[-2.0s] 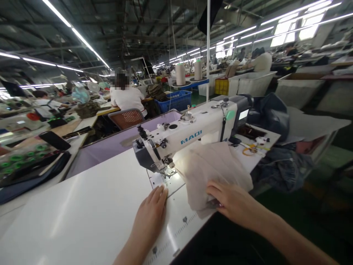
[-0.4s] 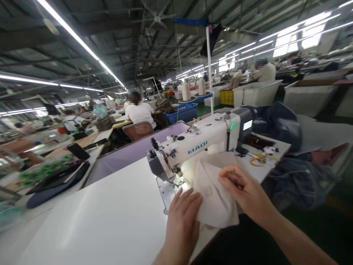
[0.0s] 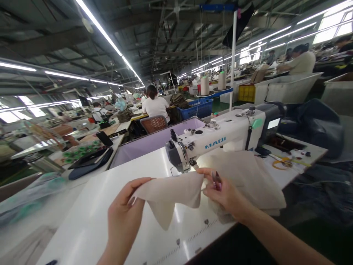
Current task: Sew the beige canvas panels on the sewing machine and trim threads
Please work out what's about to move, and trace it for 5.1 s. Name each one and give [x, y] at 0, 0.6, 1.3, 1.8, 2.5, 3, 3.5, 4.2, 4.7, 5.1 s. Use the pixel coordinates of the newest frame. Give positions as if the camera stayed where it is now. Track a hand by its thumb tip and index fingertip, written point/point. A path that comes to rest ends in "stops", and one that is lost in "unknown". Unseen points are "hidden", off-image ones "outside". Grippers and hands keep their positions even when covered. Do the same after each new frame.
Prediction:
beige canvas panel: [170, 194] [181, 244] [174, 225] [172, 217] [173, 209] [173, 211] [172, 212] stops
small metal thread snips: [217, 180] [214, 243] [207, 227] [204, 218] [198, 200] [195, 198] [195, 199] [194, 197] [195, 201] [196, 201]
left hand: [143, 196]/[148, 187] [166, 258]/[171, 241] [159, 256]/[165, 243] [156, 248]/[162, 235] [155, 215]/[154, 224] [154, 216]/[153, 222] [154, 219]/[152, 225] [154, 217]/[152, 224] [149, 220]/[149, 218] [148, 221]/[147, 215]
right hand: [203, 188]/[197, 176] [210, 243]/[196, 221] [210, 221]/[205, 224] [209, 220]/[195, 220] [193, 199]/[190, 201] [190, 197]/[186, 200] [190, 197]/[190, 204] [190, 196]/[188, 203] [191, 200]/[189, 203] [191, 201]/[189, 203]

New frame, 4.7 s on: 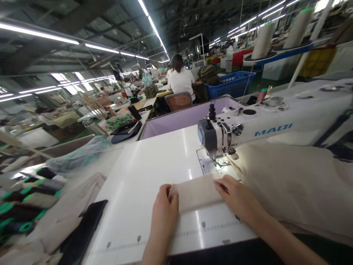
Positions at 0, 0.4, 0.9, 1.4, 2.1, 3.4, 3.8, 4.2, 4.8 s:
beige canvas panel: [196, 193] [197, 192] [196, 179] [208, 172] [209, 170] [204, 161] [201, 154] [200, 153] [192, 181]
small metal thread snips: [222, 187] [223, 187] [218, 190] [218, 189] [218, 188] [219, 184] [216, 179] [217, 187] [221, 190]
left hand: [174, 192]/[173, 189] [173, 192]/[171, 186] [190, 178]/[190, 172] [208, 161]/[207, 156] [208, 159]/[207, 157] [215, 181]/[222, 177] [212, 169]/[217, 166] [210, 168]/[214, 162] [218, 192]/[228, 186]
right hand: [218, 185]/[214, 187] [218, 186]/[214, 187] [224, 189]/[218, 191] [225, 189]/[218, 185] [225, 188]/[219, 184] [227, 183]/[218, 178] [225, 178]/[217, 175] [224, 183]/[218, 178] [232, 191]/[223, 188]

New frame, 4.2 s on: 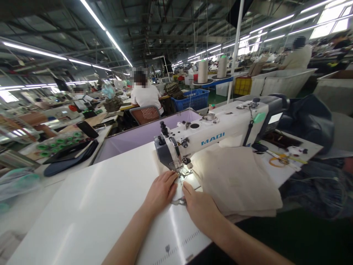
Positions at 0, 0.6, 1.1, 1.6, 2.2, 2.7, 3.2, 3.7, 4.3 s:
beige canvas panel: [164, 170] [156, 204] [157, 199] [152, 186] [152, 182] [151, 182] [160, 204] [168, 203] [162, 203]
small metal thread snips: [183, 202] [186, 204] [186, 205] [181, 192] [181, 205] [181, 205] [187, 208] [191, 196] [192, 204]
left hand: [175, 183]/[179, 176] [182, 208]/[191, 199] [182, 208]/[189, 195] [176, 189]/[181, 183] [175, 185]/[179, 177] [174, 184]/[178, 175] [161, 194]/[171, 188] [152, 199]/[149, 203] [164, 199]/[174, 189]
right hand: [188, 196]/[183, 191] [195, 202]/[188, 201] [195, 202]/[187, 198] [189, 189]/[183, 188] [189, 200]/[182, 188] [189, 199]/[182, 190] [193, 203]/[185, 196] [198, 200]/[185, 198] [198, 204]/[186, 197]

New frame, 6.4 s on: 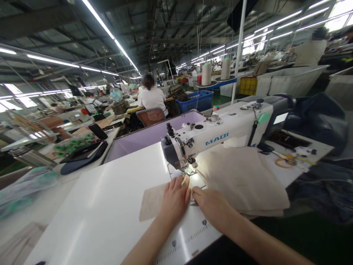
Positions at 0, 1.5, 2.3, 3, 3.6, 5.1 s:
beige canvas panel: [161, 199] [162, 192] [159, 182] [159, 178] [159, 178] [181, 193]
small metal thread snips: [194, 202] [193, 202] [188, 189] [189, 200] [188, 201] [188, 192]
left hand: [187, 188]/[189, 178] [187, 196]/[192, 185] [186, 192]/[189, 184] [185, 188]/[187, 177] [184, 186]/[184, 175] [182, 189]/[184, 185]
right hand: [202, 198]/[196, 201] [199, 197]/[193, 197] [193, 186]/[189, 187] [196, 197]/[188, 190] [196, 197]/[189, 190] [196, 191]/[192, 192]

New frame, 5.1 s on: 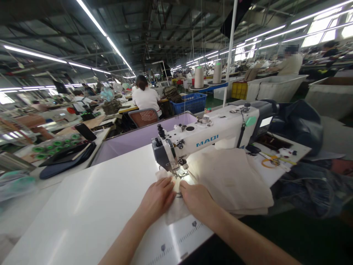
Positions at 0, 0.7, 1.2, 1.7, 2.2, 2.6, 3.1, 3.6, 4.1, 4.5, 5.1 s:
beige canvas panel: [173, 196] [163, 179] hidden hidden hidden hidden hidden hidden hidden hidden hidden
beige canvas panel: [218, 177] [216, 180] [215, 182] [214, 184] [169, 227] [165, 206] [161, 210] [161, 210] [161, 210] [162, 210] [161, 214]
small metal thread snips: [179, 195] [210, 197] [227, 211] [222, 222] [205, 254] [194, 203] [186, 204] [185, 202] [185, 202] [183, 201] [185, 203]
left hand: [173, 192]/[176, 187] [167, 194]/[170, 187] [187, 195]/[192, 192] [205, 209]/[213, 192] [142, 253]/[157, 235] [141, 215]/[141, 224] [143, 215]/[139, 227] [143, 215]/[139, 227] [144, 215]/[140, 227] [142, 211]/[139, 219] [135, 216]/[132, 228]
right hand: [187, 193]/[183, 195] [212, 199]/[209, 196] [228, 210]/[219, 204] [222, 215]/[209, 215] [210, 255]/[191, 237] [187, 203]/[188, 187] [183, 206]/[179, 205] [185, 203]/[179, 205] [185, 203]/[180, 205] [186, 202]/[183, 205] [188, 202]/[184, 206]

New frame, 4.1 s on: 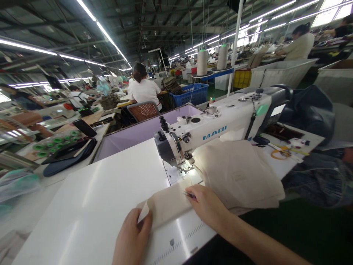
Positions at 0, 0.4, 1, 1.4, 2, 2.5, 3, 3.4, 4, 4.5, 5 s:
beige canvas panel: [167, 205] [168, 204] [167, 209] [168, 208] [176, 183] [176, 180] [176, 179] [176, 178] [171, 173] [168, 168] [166, 166]
small metal thread snips: [191, 196] [189, 195] [191, 197] [191, 198] [188, 202] [186, 198] [186, 196] [185, 195] [187, 196] [183, 187] [185, 196]
left hand: [150, 210]/[147, 222] [147, 207]/[145, 214] [141, 211]/[138, 223] [140, 212]/[145, 209] [173, 173]/[171, 166] [173, 167]/[173, 162] [172, 166]/[173, 162] [172, 165]/[173, 161] [182, 190]/[188, 185] [178, 185]/[186, 178] [177, 182]/[183, 174]
right hand: [191, 198]/[186, 199] [192, 196]/[189, 199] [194, 196]/[190, 200] [197, 196]/[191, 198] [193, 198]/[188, 196] [191, 198]/[186, 191] [190, 197]/[187, 191] [191, 196]/[188, 190] [193, 193]/[187, 190] [190, 184]/[184, 182] [189, 192]/[185, 187]

